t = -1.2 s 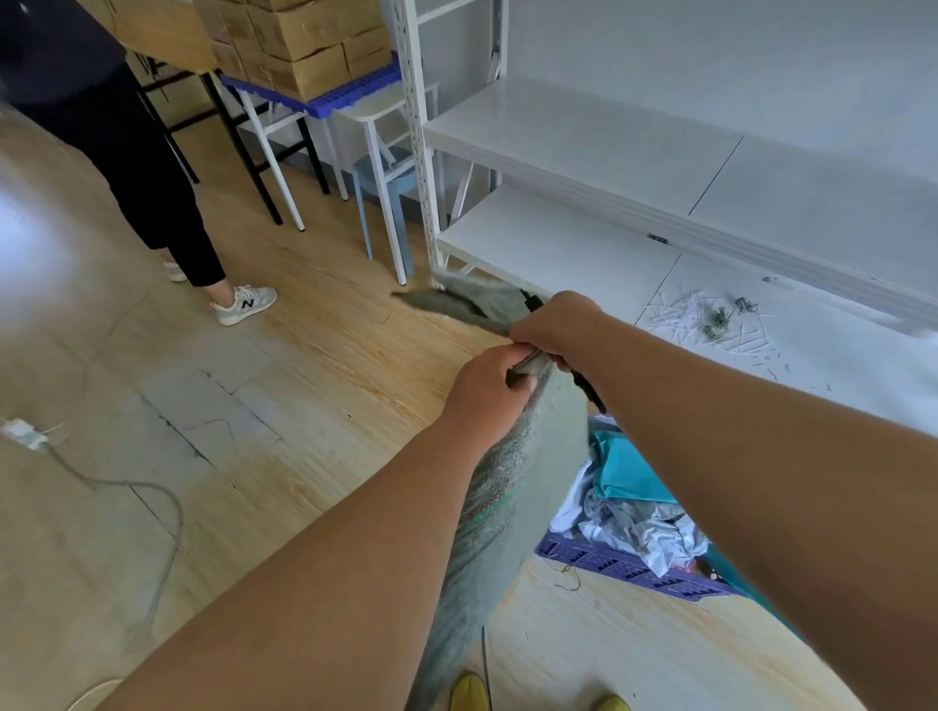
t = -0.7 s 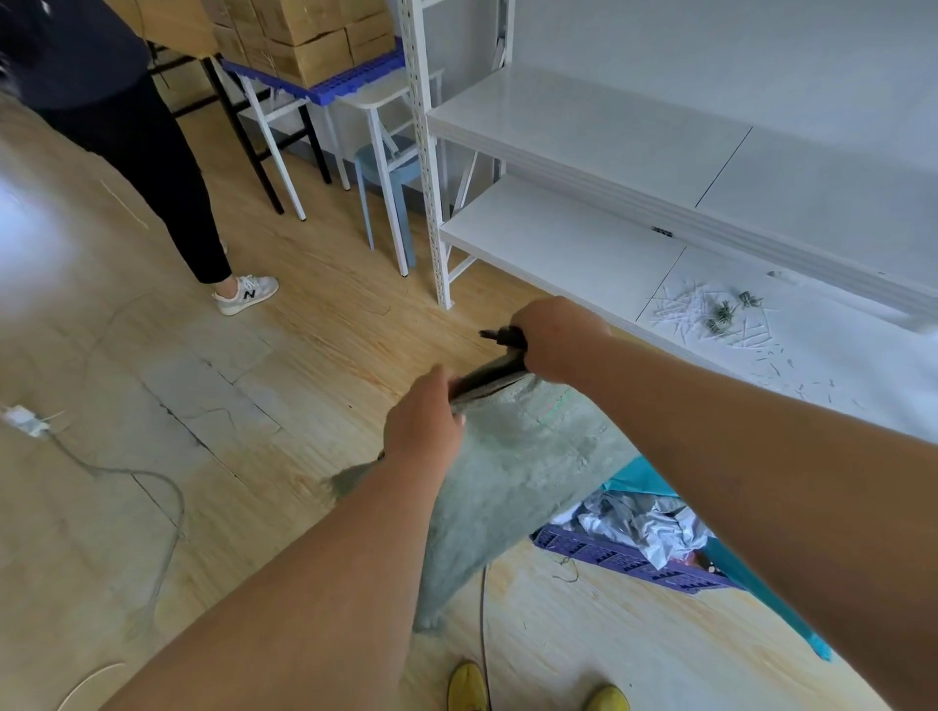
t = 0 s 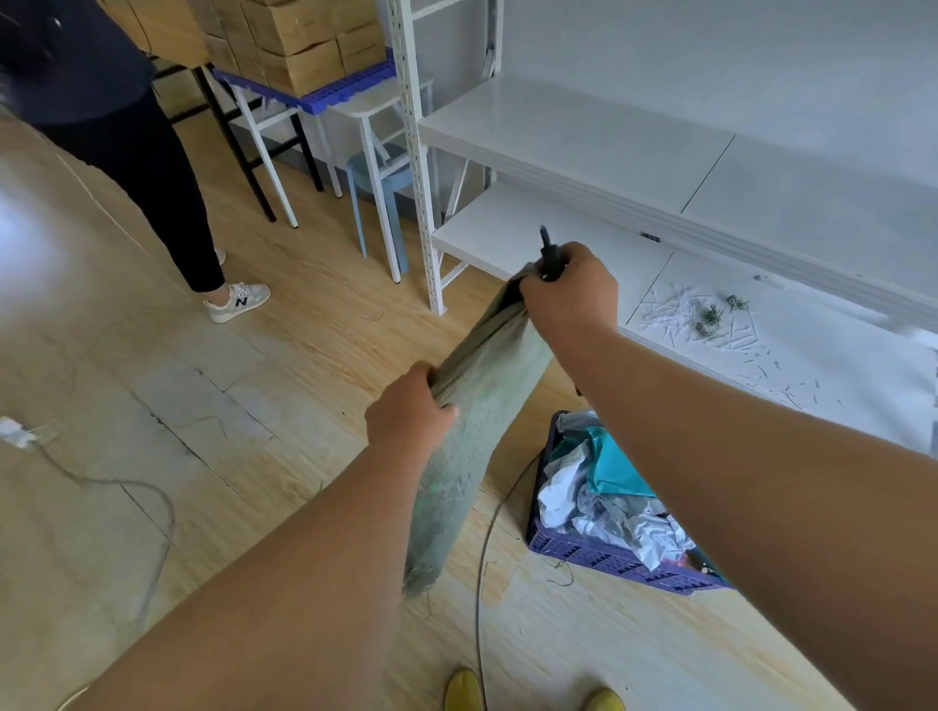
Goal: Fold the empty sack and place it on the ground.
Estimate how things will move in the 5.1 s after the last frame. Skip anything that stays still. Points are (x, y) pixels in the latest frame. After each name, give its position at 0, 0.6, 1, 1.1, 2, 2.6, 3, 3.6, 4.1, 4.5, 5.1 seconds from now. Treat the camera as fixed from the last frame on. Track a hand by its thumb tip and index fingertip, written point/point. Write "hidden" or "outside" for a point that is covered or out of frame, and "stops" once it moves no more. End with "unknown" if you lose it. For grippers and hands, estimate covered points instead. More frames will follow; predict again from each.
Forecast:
gray-green woven sack: (469, 410) (433, 442) (432, 423) (438, 421) (513, 457) (845, 425) outside outside outside outside outside
black utility knife: (551, 264) (512, 324) (495, 365) (499, 356) (591, 421) (854, 549) outside outside outside outside outside
left hand: (452, 405)/(438, 381) (400, 398)/(404, 381) (440, 384)/(441, 363) (406, 395)/(408, 388) (487, 402)/(494, 412) (779, 411)/(778, 394) outside outside outside outside outside
right hand: (536, 273)/(538, 264) (495, 364)/(513, 320) (503, 376)/(491, 369) (514, 367)/(499, 358) (531, 361)/(543, 376) (829, 460)/(804, 458) outside outside outside outside outside

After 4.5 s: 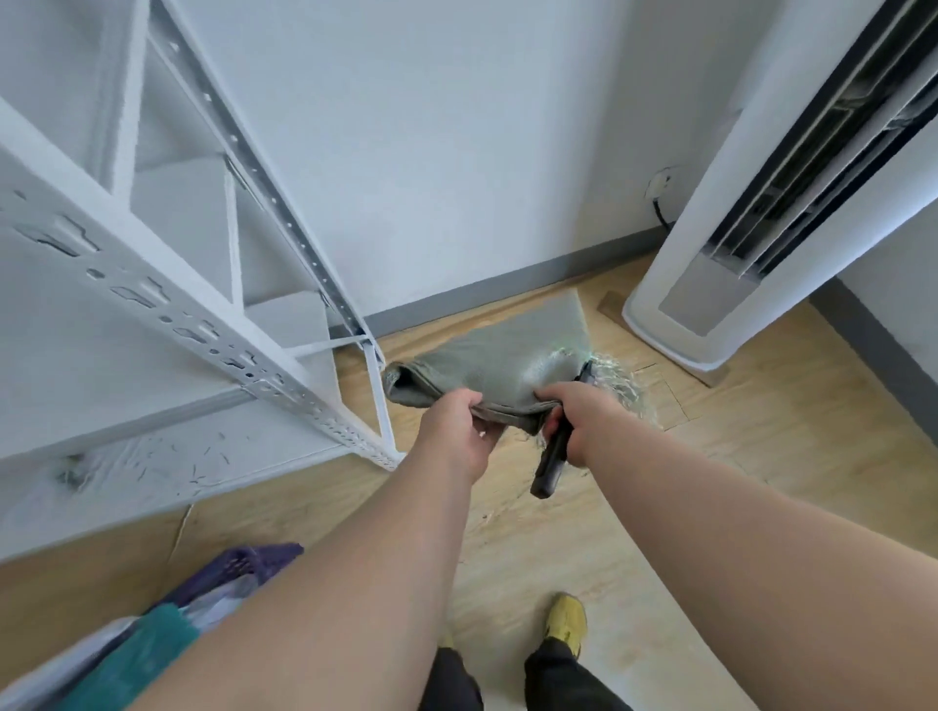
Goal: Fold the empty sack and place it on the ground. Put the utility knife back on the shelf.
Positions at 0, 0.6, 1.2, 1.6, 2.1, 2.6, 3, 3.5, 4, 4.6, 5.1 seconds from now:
gray-green woven sack: (506, 364) (461, 410) (435, 384) (454, 424) (443, 421) (460, 453) stops
black utility knife: (558, 440) (521, 417) (492, 405) (489, 429) (485, 438) (497, 449) (490, 431) (432, 367) (197, 436) (90, 355) (130, 348)
left hand: (480, 404)/(483, 392) (453, 412)/(452, 403) (452, 420)/(445, 420) (447, 460)/(436, 450) (434, 445)/(408, 436) (451, 450)/(429, 436) (472, 416)/(483, 424) (461, 388)/(448, 379) (243, 444)/(218, 438) (50, 371)/(60, 365) (104, 393)/(139, 381)
right hand: (531, 399)/(546, 400) (495, 397)/(501, 396) (476, 398)/(477, 391) (487, 430)/(486, 423) (469, 430)/(468, 419) (475, 438)/(475, 435) (465, 416)/(467, 416) (385, 353)/(386, 356) (199, 447)/(197, 439) (112, 407)/(126, 372) (161, 410)/(178, 368)

